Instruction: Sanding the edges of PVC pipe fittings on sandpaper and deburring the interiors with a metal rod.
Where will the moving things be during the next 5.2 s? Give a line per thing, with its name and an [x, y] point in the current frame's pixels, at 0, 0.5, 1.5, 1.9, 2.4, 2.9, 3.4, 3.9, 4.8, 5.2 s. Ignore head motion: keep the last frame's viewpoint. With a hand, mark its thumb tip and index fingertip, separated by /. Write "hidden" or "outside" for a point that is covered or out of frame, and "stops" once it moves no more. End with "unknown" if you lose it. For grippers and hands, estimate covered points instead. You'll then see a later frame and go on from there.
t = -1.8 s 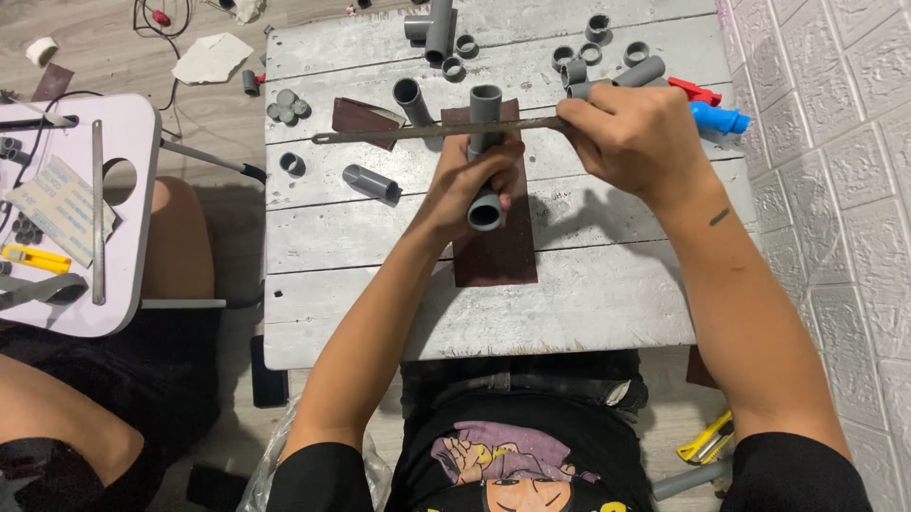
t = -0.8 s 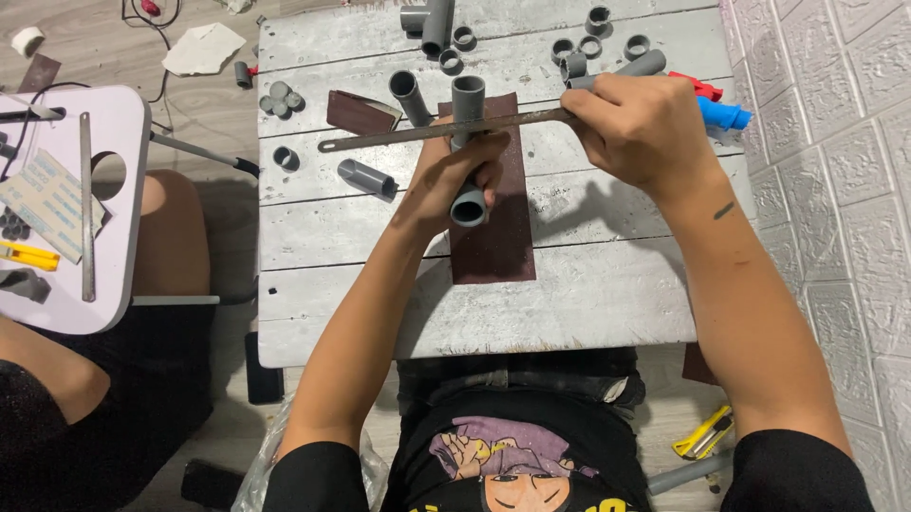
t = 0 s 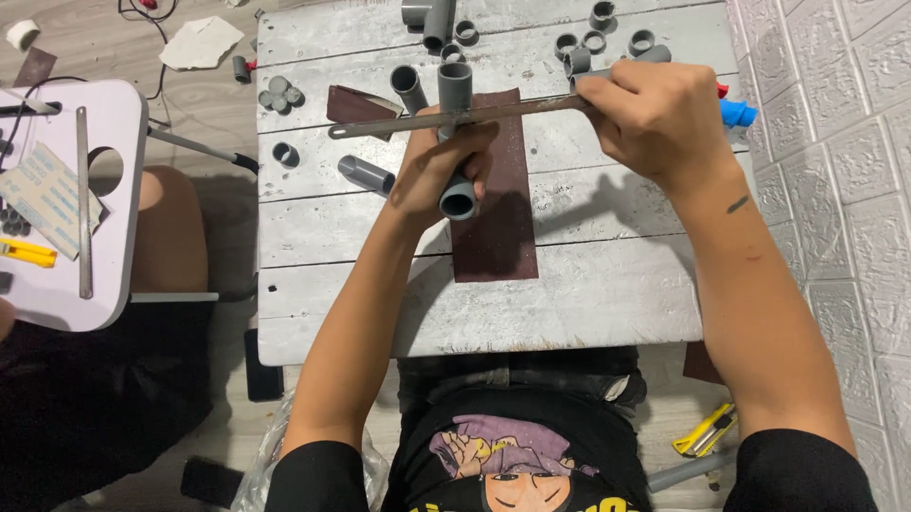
grey PVC pipe assembly with tee fittings: [455, 132] [453, 132] [461, 138] [480, 146] [482, 148] [482, 148] [482, 149] [485, 148] [471, 141] [459, 131]
metal hacksaw blade: [465, 117] [469, 118] [463, 124] [443, 140] [437, 142] [437, 142] [440, 141] [440, 142] [450, 125] [474, 111]
left hand: [499, 137]/[489, 146] [497, 138]/[486, 144] [506, 141]/[496, 150] [511, 143]/[501, 157] [510, 145]/[508, 156] [525, 145]/[501, 167] [524, 144]/[503, 165] [527, 146]/[509, 159] [511, 137]/[492, 157] [496, 128]/[479, 140]
right hand: [592, 80]/[592, 106] [594, 81]/[595, 106] [586, 84]/[583, 107] [563, 92]/[574, 112] [562, 95]/[570, 115] [571, 94]/[566, 116] [571, 95]/[570, 118] [571, 94]/[573, 117] [571, 95]/[576, 114] [589, 86]/[589, 97]

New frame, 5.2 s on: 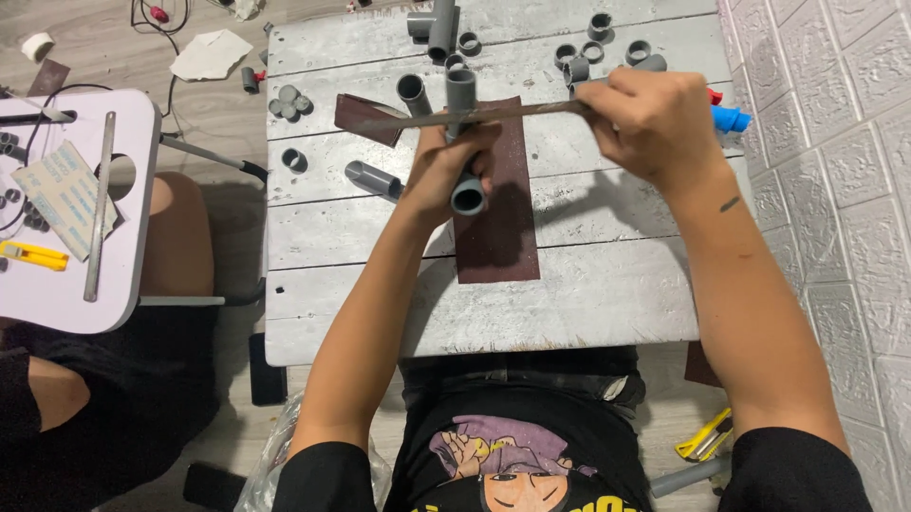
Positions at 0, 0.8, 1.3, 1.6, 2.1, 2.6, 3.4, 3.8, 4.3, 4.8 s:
grey PVC pipe assembly with tee fittings: [463, 134] [444, 128] [455, 131] [470, 141] [451, 132] [436, 126] [462, 136] [443, 126] [445, 127] [464, 134]
left hand: [499, 131]/[482, 143] [486, 130]/[468, 136] [491, 135]/[484, 136] [497, 138]/[490, 131] [490, 134]/[482, 149] [475, 125]/[468, 139] [502, 135]/[476, 153] [483, 129]/[474, 134] [483, 129]/[466, 137] [495, 137]/[488, 135]
right hand: [588, 91]/[588, 101] [588, 89]/[592, 97] [588, 91]/[585, 98] [572, 102]/[571, 111] [560, 103]/[567, 114] [578, 95]/[577, 106] [568, 106]/[571, 110] [589, 93]/[588, 99] [581, 96]/[581, 103] [583, 99]/[584, 109]

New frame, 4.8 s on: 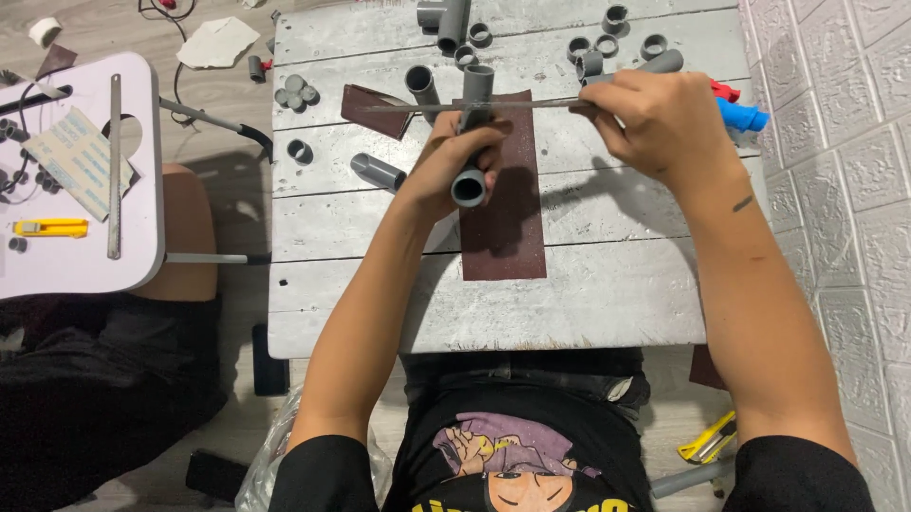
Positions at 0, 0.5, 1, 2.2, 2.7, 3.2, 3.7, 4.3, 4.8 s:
grey PVC pipe assembly with tee fittings: [473, 131] [475, 132] [455, 122] [439, 114] [443, 115] [444, 117] [450, 118] [454, 121] [442, 116]
metal hacksaw blade: [480, 105] [484, 107] [494, 94] [503, 78] [492, 92] stops
left hand: [504, 135]/[498, 132] [510, 135]/[487, 146] [497, 117]/[476, 135] [478, 121]/[464, 119] [479, 118]/[469, 119] [474, 125]/[470, 122] [480, 123]/[471, 127] [482, 121]/[478, 134] [479, 123]/[473, 121]
right hand: [595, 97]/[596, 107] [591, 98]/[594, 106] [619, 88]/[600, 94] [610, 84]/[604, 87] [611, 89]/[597, 92] [610, 93]/[596, 91] [608, 97]/[592, 95] [595, 95]/[594, 102] [611, 95]/[593, 97]

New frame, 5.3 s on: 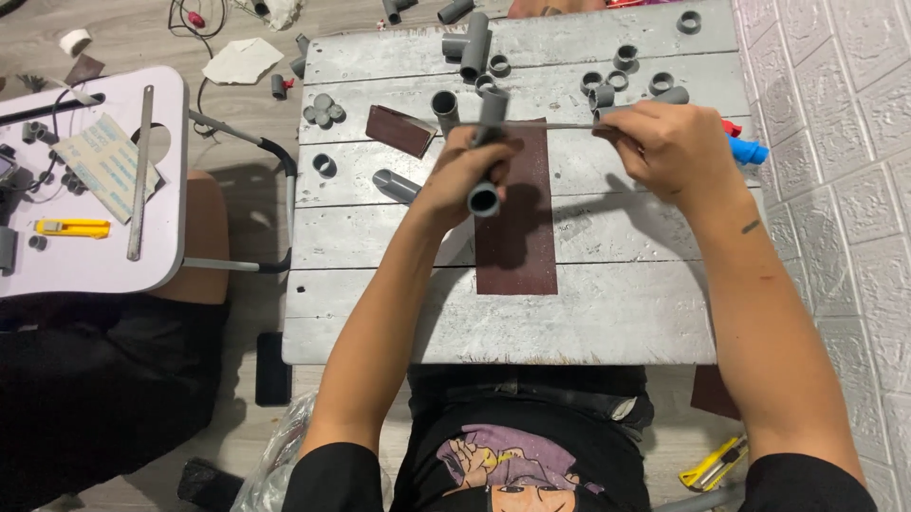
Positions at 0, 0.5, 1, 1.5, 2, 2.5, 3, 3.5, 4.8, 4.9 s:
metal hacksaw blade: [515, 125] [512, 120] [514, 118] [498, 131] [505, 118] [502, 128] [491, 136] [479, 140] [497, 129] [505, 121]
left hand: [518, 149]/[501, 156] [510, 142]/[495, 147] [510, 147]/[506, 145] [524, 156]/[521, 154] [512, 146]/[502, 144] [522, 153]/[515, 154] [536, 155]/[516, 171] [533, 159]/[527, 164] [523, 154]/[513, 156] [518, 147]/[510, 146]
right hand: [615, 126]/[604, 125] [622, 124]/[606, 126] [624, 123]/[607, 125] [605, 128]/[598, 133] [615, 123]/[602, 124] [605, 128]/[598, 129] [593, 133]/[591, 139] [582, 134]/[585, 145] [603, 128]/[599, 129] [611, 125]/[604, 123]

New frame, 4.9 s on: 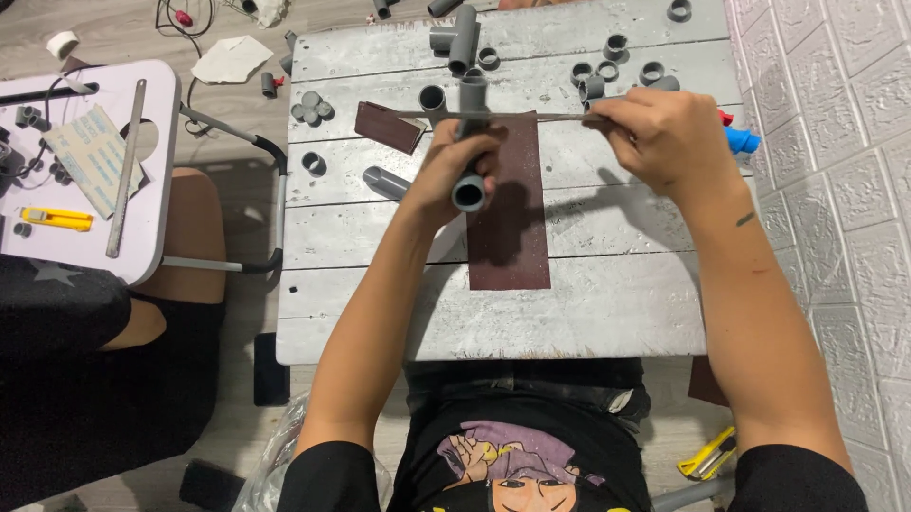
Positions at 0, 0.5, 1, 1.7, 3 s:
grey PVC pipe assembly with tee fittings: [470, 137] [470, 135] [462, 133] [487, 144] [495, 149]
metal hacksaw blade: [494, 115] [499, 115] [503, 110] [489, 124] [479, 131]
left hand: [506, 141]/[499, 140] [502, 140]/[490, 144] [500, 139]/[492, 141] [510, 152]/[510, 142] [527, 155]/[508, 165]
right hand: [601, 116]/[594, 114] [610, 112]/[596, 114] [613, 110]/[598, 112] [590, 120]/[579, 125] [578, 124]/[574, 128]

